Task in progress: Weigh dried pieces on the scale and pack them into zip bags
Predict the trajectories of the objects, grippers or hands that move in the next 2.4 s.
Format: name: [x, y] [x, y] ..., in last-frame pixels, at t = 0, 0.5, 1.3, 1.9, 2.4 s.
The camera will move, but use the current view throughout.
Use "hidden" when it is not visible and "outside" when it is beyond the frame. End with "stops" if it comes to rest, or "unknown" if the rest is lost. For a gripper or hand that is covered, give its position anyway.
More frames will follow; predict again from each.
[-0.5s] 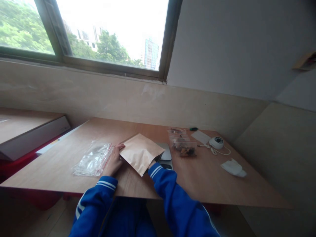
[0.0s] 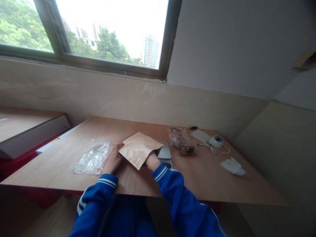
brown kraft paper pouch: [140, 149] [136, 145] [131, 136] stops
handful of dark dried pieces: hidden [144, 149] [158, 148] [161, 149] [160, 146]

